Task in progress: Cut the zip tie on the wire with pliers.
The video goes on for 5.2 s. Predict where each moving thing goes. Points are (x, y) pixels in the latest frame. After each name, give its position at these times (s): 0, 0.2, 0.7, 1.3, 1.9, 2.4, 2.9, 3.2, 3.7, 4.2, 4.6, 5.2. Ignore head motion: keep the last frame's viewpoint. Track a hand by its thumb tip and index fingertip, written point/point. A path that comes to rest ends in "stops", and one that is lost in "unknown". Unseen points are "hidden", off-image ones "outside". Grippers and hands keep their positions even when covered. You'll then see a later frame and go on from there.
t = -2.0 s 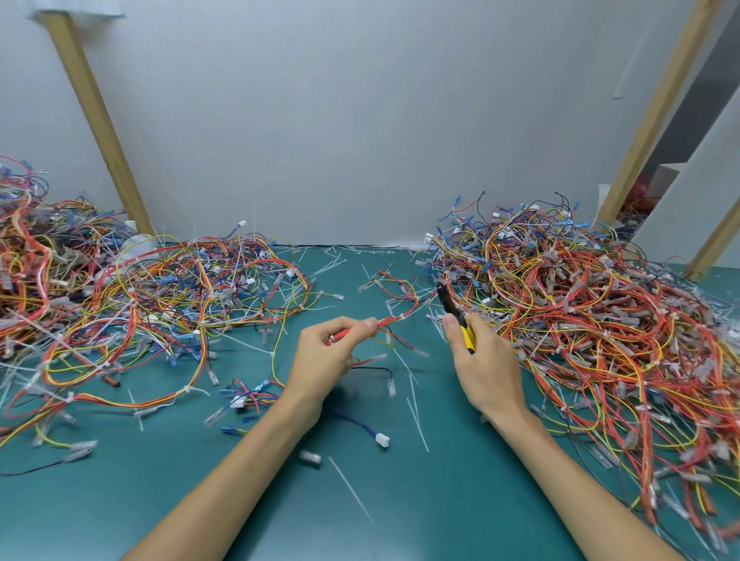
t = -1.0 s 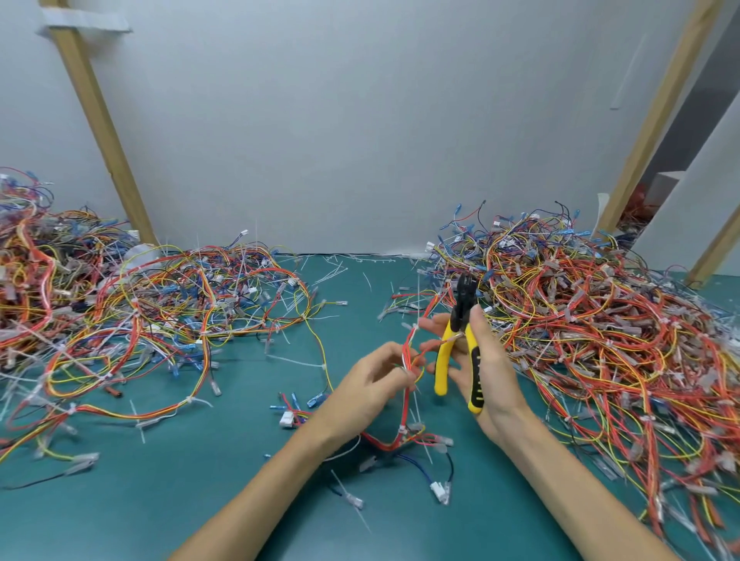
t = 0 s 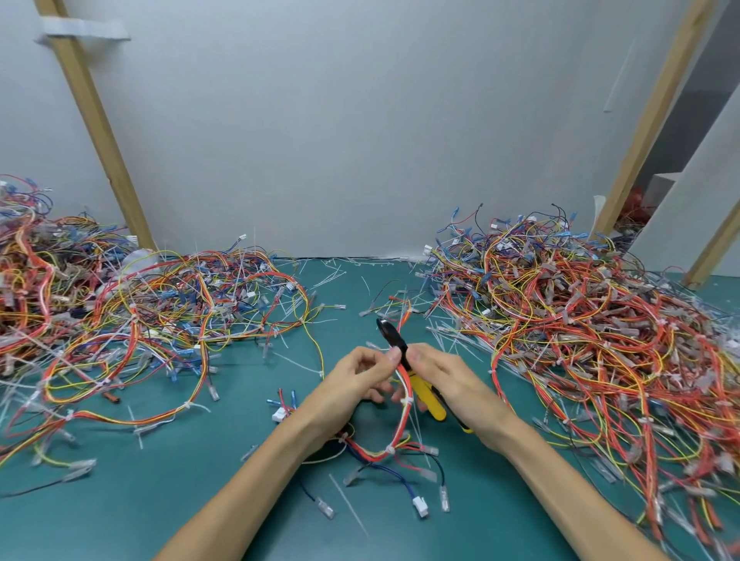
yellow-handled cutting pliers: (416, 375) (418, 379) (460, 336) (465, 340) (463, 339) (463, 335) (428, 343) (426, 353) (418, 356) (415, 359) (414, 360) (419, 356)
red and yellow zip-tied wire harness: (407, 405) (417, 413) (392, 401) (392, 400) (393, 401) (394, 401) (392, 399) (392, 399) (397, 405) stops
left hand: (400, 356)/(393, 367) (414, 380)/(408, 382) (369, 367)/(380, 359) (370, 362)/(383, 354) (373, 361)/(384, 352) (373, 359)/(385, 350) (370, 359)/(382, 347) (367, 360)/(380, 345) (375, 361)/(394, 359) (375, 365)/(383, 377) (375, 362)/(396, 362) (374, 364)/(389, 379)
right hand: (405, 349)/(386, 364) (410, 350)/(389, 371) (442, 345)/(436, 331) (446, 350)/(443, 371) (444, 348)/(444, 372) (444, 359)/(441, 348) (416, 368)/(437, 339) (428, 380)/(437, 340) (420, 384)/(430, 344) (417, 385)/(427, 355) (420, 385)/(427, 361) (427, 383)/(426, 348)

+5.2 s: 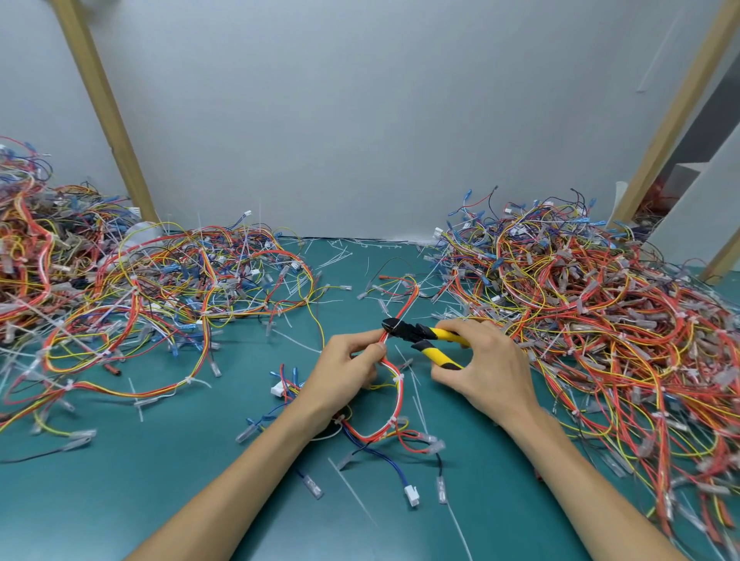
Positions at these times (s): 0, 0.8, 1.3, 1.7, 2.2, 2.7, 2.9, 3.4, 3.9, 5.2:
left hand: (380, 347)/(396, 363) (381, 341)/(400, 341) (378, 332)/(391, 344) (375, 341)/(383, 356) (382, 338)/(390, 358) (382, 340)/(392, 359) (383, 340)/(393, 360) (386, 343)/(396, 360) (382, 339)/(396, 354) (384, 338)/(398, 350)
right hand: (434, 368)/(434, 332) (433, 370)/(436, 340) (424, 364)/(430, 348) (410, 360)/(415, 338) (427, 368)/(427, 343) (422, 372)/(426, 347) (422, 372)/(432, 355) (426, 373)/(439, 358) (419, 368)/(433, 357) (429, 330)/(421, 354)

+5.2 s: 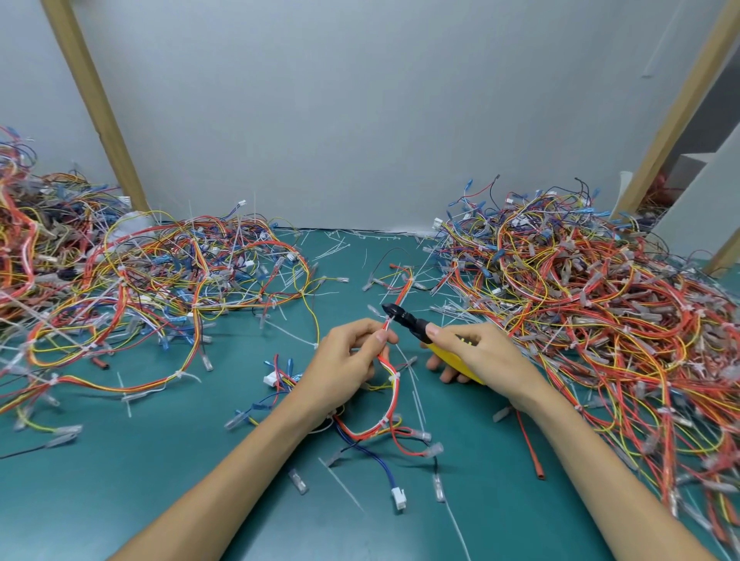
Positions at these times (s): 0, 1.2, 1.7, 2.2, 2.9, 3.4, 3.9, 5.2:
yellow-handled cutting pliers: (430, 339) (424, 337) (468, 306) (437, 322) (432, 330) (427, 333) stops
left hand: (381, 331)/(395, 343) (378, 328)/(392, 339) (374, 328)/(388, 339) (370, 325)/(388, 333) (372, 326)/(390, 328) (374, 325)/(386, 349) (373, 326)/(385, 351) (378, 331)/(389, 345)
right hand: (428, 323)/(420, 347) (430, 321)/(410, 349) (466, 304)/(452, 313) (430, 339)/(445, 312) (427, 346)/(438, 326) (422, 349)/(434, 328) (423, 350)/(434, 335) (417, 352)/(446, 357)

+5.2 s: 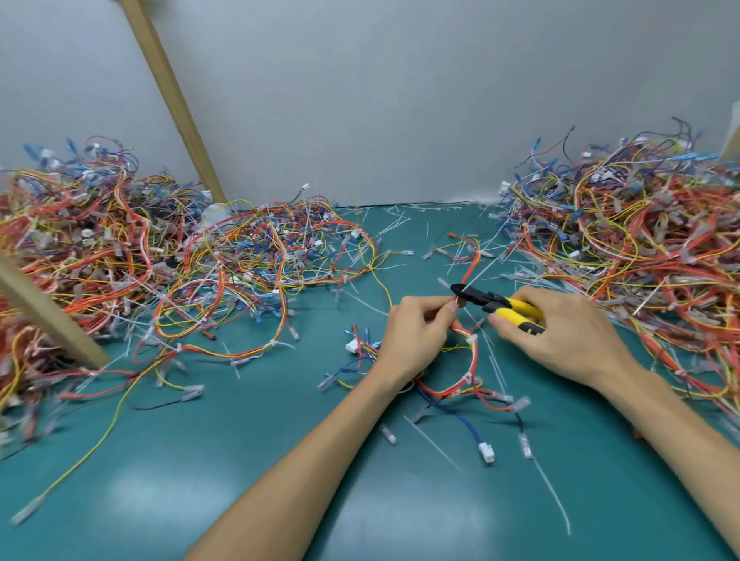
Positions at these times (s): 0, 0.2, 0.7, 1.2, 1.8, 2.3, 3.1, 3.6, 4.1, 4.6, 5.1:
yellow-handled cutting pliers: (502, 307) (502, 312) (505, 314) (507, 313) (512, 309) (508, 310) (511, 313) (518, 297) (535, 283) (553, 273) (555, 279)
left hand: (452, 302)/(464, 316) (452, 306)/(466, 315) (452, 306)/(467, 309) (453, 307)/(471, 313) (448, 307)/(465, 323) (443, 302)/(460, 318) (450, 306)/(467, 321) (448, 304)/(466, 318) (447, 303)/(467, 318) (452, 305)/(473, 316) (449, 306)/(444, 302)
right hand: (494, 321)/(524, 326) (492, 325)/(523, 326) (506, 337)/(516, 316) (516, 336)/(532, 324) (515, 331)/(515, 300) (511, 327)/(529, 322) (533, 339)/(549, 331) (520, 320)/(536, 299) (536, 310)/(549, 275) (544, 301)/(563, 268) (545, 300)/(566, 305)

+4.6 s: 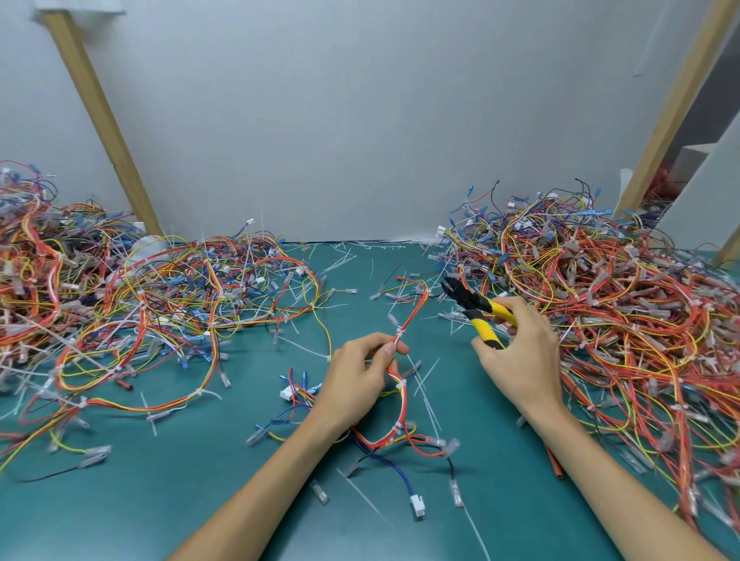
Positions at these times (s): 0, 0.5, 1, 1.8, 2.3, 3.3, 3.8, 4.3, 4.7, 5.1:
yellow-handled cutting pliers: (481, 311) (482, 318) (436, 358) (437, 357) (447, 345) (444, 342) (434, 350) stops
red and yellow zip-tied wire harness: (402, 396) (407, 391) (400, 393) (379, 410) (382, 376) (352, 388) (352, 393) stops
left hand: (389, 343)/(408, 354) (385, 345)/(381, 341) (377, 357)/(390, 318) (371, 316)/(356, 343) (401, 239)/(411, 247) (361, 332)/(362, 350) (366, 336)/(360, 355) (371, 338)/(366, 354) (370, 338)/(366, 354) (376, 333)/(374, 339)
right hand: (474, 338)/(489, 307) (474, 337)/(492, 343) (441, 373)/(448, 356) (439, 373)/(449, 358) (450, 364)/(456, 349) (451, 368)/(453, 334) (440, 371)/(439, 337) (430, 372)/(438, 349) (432, 371)/(448, 363) (439, 374)/(440, 369)

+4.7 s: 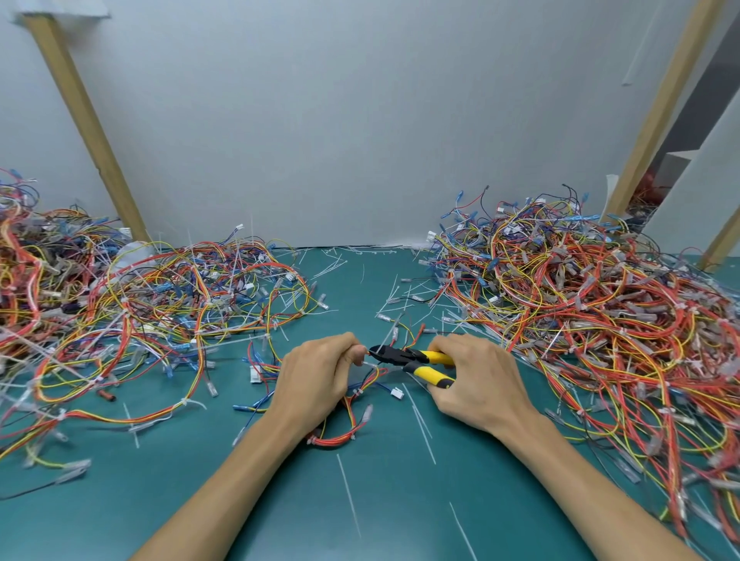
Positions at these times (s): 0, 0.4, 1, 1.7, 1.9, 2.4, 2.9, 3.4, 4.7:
yellow-handled cutting pliers: (420, 362) (423, 359) (431, 372) (428, 360) (429, 361) (430, 362) (431, 357) (429, 360) (424, 360)
left hand: (360, 344)/(356, 360) (366, 340)/(364, 346) (377, 337)/(382, 351) (385, 346)/(383, 361) (386, 350)/(382, 365) (385, 352)/(383, 363) (377, 341)/(374, 357) (376, 345)/(374, 357) (375, 349)/(373, 358)
right hand: (423, 377)/(438, 369) (430, 380)/(430, 375) (418, 350)/(431, 400) (421, 357)/(449, 390) (425, 365)/(444, 379) (424, 365)/(444, 377) (424, 360)/(439, 374) (423, 365)/(439, 377) (416, 366)/(429, 372)

